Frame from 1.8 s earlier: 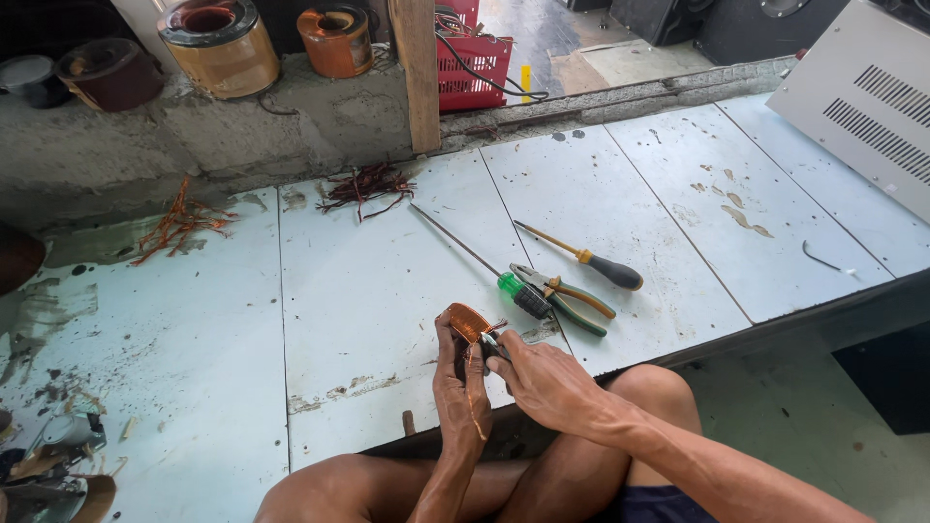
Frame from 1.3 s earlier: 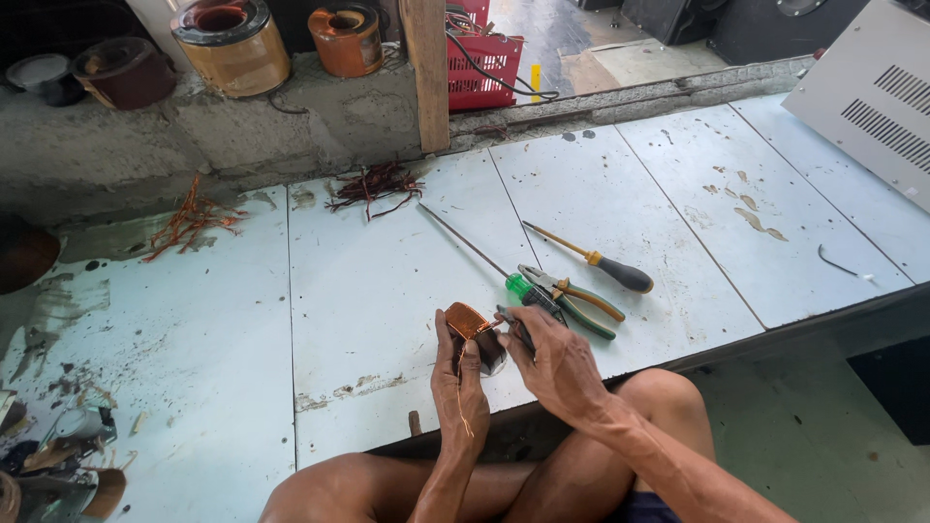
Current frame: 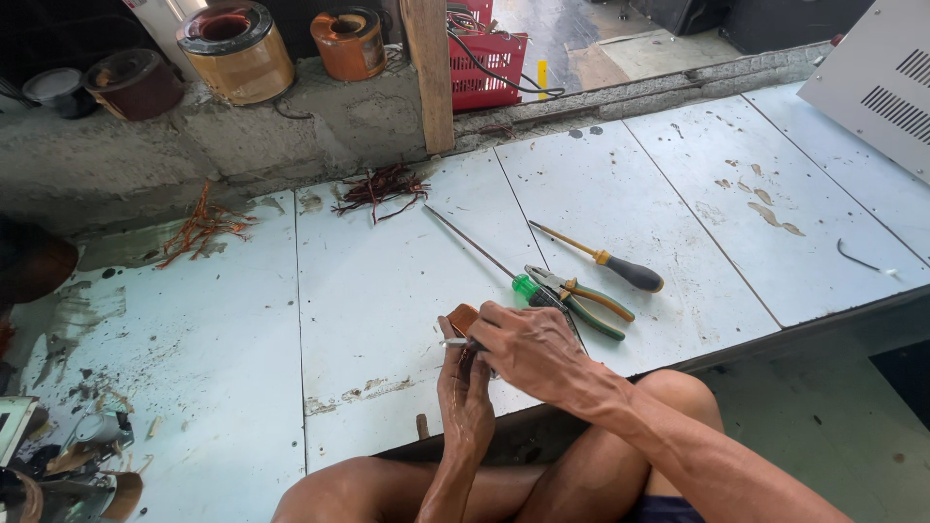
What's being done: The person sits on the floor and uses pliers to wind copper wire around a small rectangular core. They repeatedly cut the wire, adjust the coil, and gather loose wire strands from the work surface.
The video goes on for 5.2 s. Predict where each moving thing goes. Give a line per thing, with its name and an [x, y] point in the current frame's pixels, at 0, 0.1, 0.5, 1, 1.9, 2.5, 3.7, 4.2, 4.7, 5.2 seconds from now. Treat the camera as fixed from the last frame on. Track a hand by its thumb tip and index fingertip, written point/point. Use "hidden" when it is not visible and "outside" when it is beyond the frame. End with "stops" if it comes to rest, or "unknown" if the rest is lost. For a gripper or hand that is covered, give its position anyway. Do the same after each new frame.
copper-wound rectangular core: [464, 324] [462, 321] [481, 336] [480, 333] stops
small black-handled cutting pliers: [468, 343] [456, 352] [497, 318] [499, 358] [495, 363] [493, 359] [502, 363] [510, 366] [546, 358] hidden
left hand: [483, 352]/[443, 316] [481, 353]/[442, 313] [468, 344]/[451, 313] [469, 345]/[451, 312] [476, 349]/[454, 314] [477, 350]/[454, 316] [477, 350]/[452, 316] [473, 347]/[448, 314] [482, 335]/[443, 314] [460, 335]/[443, 312]
right hand: [483, 337]/[487, 341] [472, 346]/[474, 348] [497, 334]/[497, 312] [503, 362]/[518, 379] [500, 357]/[508, 382] [496, 358]/[517, 374] [502, 366]/[517, 374] [498, 359]/[511, 376] [525, 369]/[541, 357] [482, 336]/[484, 294]

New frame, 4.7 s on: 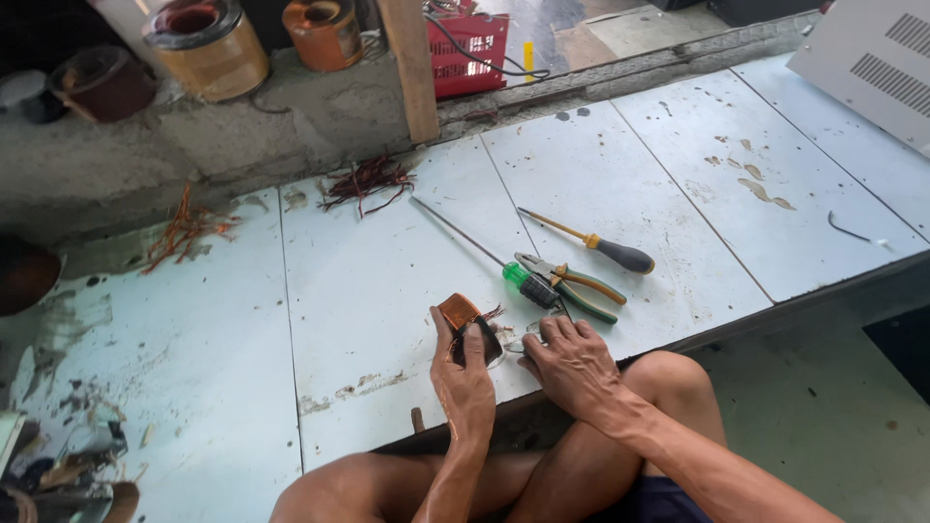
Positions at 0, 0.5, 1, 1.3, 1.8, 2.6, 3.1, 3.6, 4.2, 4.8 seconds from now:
small black-handled cutting pliers: [535, 346] hidden hidden hidden hidden hidden [560, 343] stops
bunch of cut copper wire strands: hidden hidden hidden hidden hidden hidden hidden [463, 370] [427, 364] [415, 365]
left hand: [472, 325]/[433, 306] [450, 326]/[433, 303] [449, 337]/[462, 329] [461, 333]/[471, 336] [453, 329]/[467, 330] [459, 334]/[460, 322] [420, 324]/[449, 329] [466, 342]/[466, 332] [424, 343]/[423, 338] [406, 353]/[404, 351]
right hand: [519, 356]/[534, 343] [473, 326]/[473, 283] [470, 322]/[471, 302] [488, 311]/[477, 316] [479, 322]/[468, 322] [460, 324]/[466, 328] [464, 328]/[464, 328] [463, 325]/[462, 330] [468, 329]/[464, 302] [469, 318]/[467, 313]

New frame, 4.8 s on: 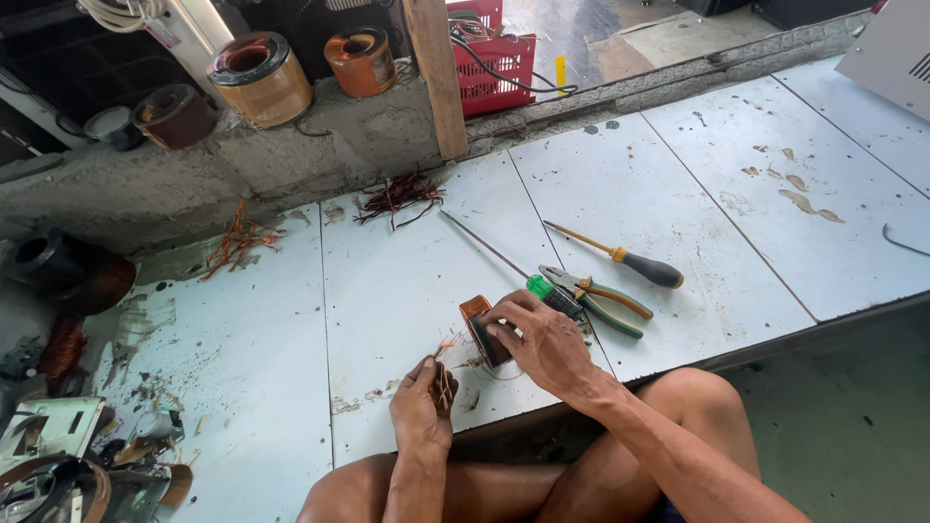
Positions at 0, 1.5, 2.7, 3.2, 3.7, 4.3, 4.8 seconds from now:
bunch of cut copper wire strands: [442, 372] [448, 409] [463, 304] [453, 301] [451, 295] [467, 270] [485, 279]
left hand: [432, 360]/[431, 358] [436, 420]/[447, 408] [453, 306]/[455, 299] [444, 305]/[447, 300] [450, 297]/[456, 293] [446, 281]/[459, 272] [470, 284]/[480, 281]
right hand: [491, 327]/[489, 323] [488, 433]/[492, 445] [496, 305]/[496, 308] [549, 283]/[544, 282] [461, 284]/[458, 282] [501, 332]/[485, 301] [510, 312]/[504, 305]

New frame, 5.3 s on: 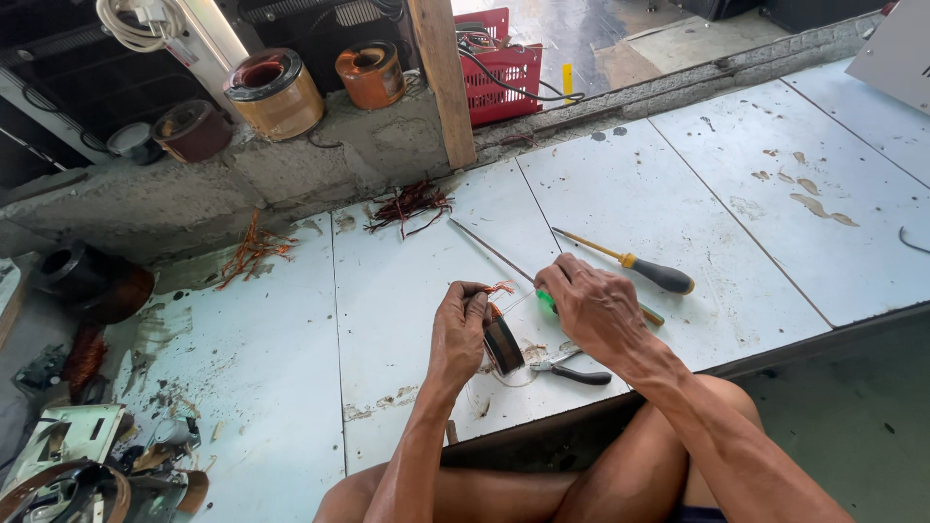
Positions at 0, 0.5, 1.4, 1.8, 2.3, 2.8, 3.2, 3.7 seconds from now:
bunch of cut copper wire strands: [494, 291] [484, 285] [476, 285] [471, 286] [474, 314] [494, 347] [492, 354] [496, 366]
left hand: [480, 295]/[490, 293] [478, 288]/[491, 286] [460, 282]/[489, 295] [450, 296]/[467, 299] [465, 322]/[458, 340] [442, 358]/[480, 341] [444, 360]/[475, 354] [468, 377]/[474, 374]
right hand: [544, 281]/[551, 291] [485, 283]/[472, 267] [474, 292]/[448, 267] [462, 314]/[480, 289] [494, 312]/[483, 291] [502, 346]/[524, 383] [509, 371]/[525, 398] [519, 372]/[521, 385]

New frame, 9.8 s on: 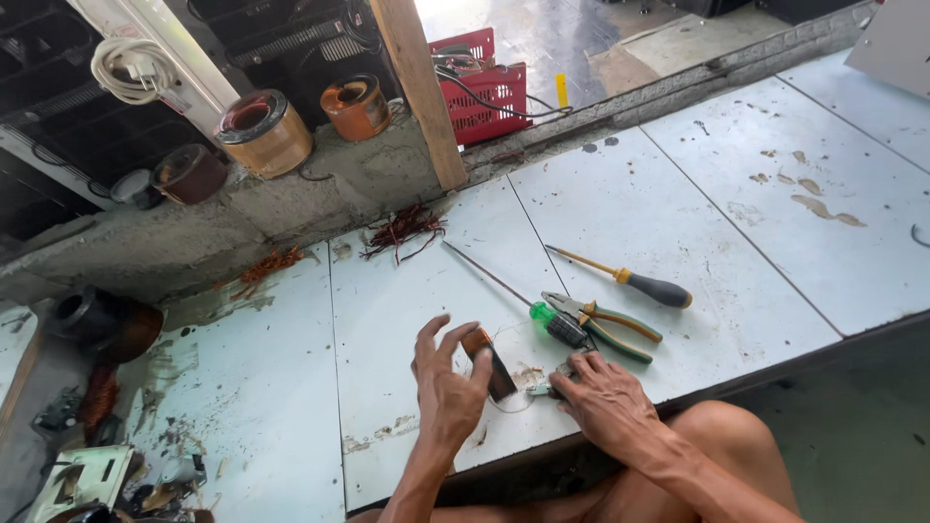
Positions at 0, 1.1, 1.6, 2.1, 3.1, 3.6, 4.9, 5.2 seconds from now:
small black-handled cutting pliers: [554, 385] [536, 397] [520, 403] [526, 405] [534, 388] [531, 383] [528, 387] [522, 379]
left hand: [487, 355]/[478, 327] [480, 335]/[491, 342] [474, 348]/[466, 340] [484, 352]/[471, 342] [491, 352]/[474, 344] [494, 367]/[467, 341] stops
right hand: [559, 407]/[557, 379] [529, 398]/[518, 410] [522, 405]/[509, 412] [528, 392]/[520, 409] [531, 400]/[532, 388] [521, 386]/[532, 413] [513, 389]/[527, 409] [512, 387]/[535, 402]

